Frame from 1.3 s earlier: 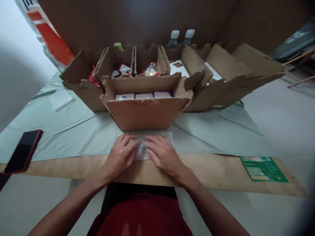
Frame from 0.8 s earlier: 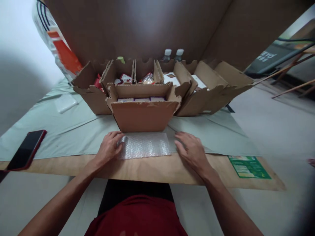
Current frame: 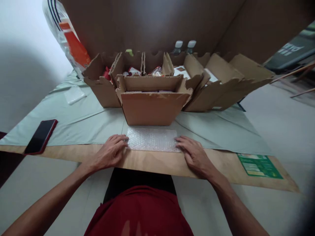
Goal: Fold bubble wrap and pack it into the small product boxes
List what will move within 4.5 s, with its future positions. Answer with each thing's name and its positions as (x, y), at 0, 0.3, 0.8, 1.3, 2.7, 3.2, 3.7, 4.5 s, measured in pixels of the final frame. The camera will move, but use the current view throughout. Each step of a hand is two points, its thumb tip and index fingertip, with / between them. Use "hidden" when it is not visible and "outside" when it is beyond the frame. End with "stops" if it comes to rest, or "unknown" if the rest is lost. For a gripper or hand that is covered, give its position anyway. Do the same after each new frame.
bubble wrap sheet: (152, 140) (146, 138) (152, 137) (155, 137) (152, 89) (154, 91) (154, 91) (143, 122)
cardboard bin with white and purple boxes: (153, 103) (153, 103) (153, 103) (153, 103) (153, 103) (153, 103) (153, 103) (143, 128)
left hand: (119, 148)/(127, 147) (135, 141)/(139, 141) (129, 136)/(129, 130) (130, 139)/(124, 125) (129, 92)/(131, 99) (132, 80)/(135, 82) (104, 96)/(107, 96) (125, 132)/(114, 127)
right hand: (187, 149)/(178, 147) (158, 143)/(151, 140) (175, 136)/(176, 132) (179, 138)/(181, 130) unknown

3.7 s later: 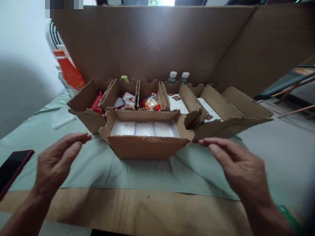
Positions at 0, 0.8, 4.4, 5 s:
bubble wrap sheet: (145, 129) (132, 163) hidden hidden
cardboard bin with white and purple boxes: (146, 138) (131, 176) hidden hidden
left hand: (81, 139)/(88, 134) (108, 180)/(97, 166) unknown
right hand: (207, 142)/(201, 140) (162, 186)/(173, 161) (227, 180)/(215, 166) (256, 135)/(242, 130)

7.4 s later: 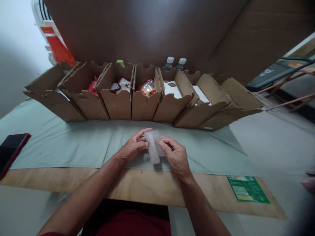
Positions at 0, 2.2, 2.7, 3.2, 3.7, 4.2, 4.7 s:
bubble wrap sheet: (155, 146) (167, 166) (167, 165) (155, 158) (169, 155) (167, 151) (168, 152)
bubble wrap sheet: hidden hidden hidden (197, 136) (155, 155) stops
left hand: (151, 143)/(152, 128) (149, 162)/(150, 154) (142, 159)/(148, 160) (135, 145)/(143, 143) (149, 160)/(152, 158) (147, 159)/(153, 156) (147, 159)/(153, 155)

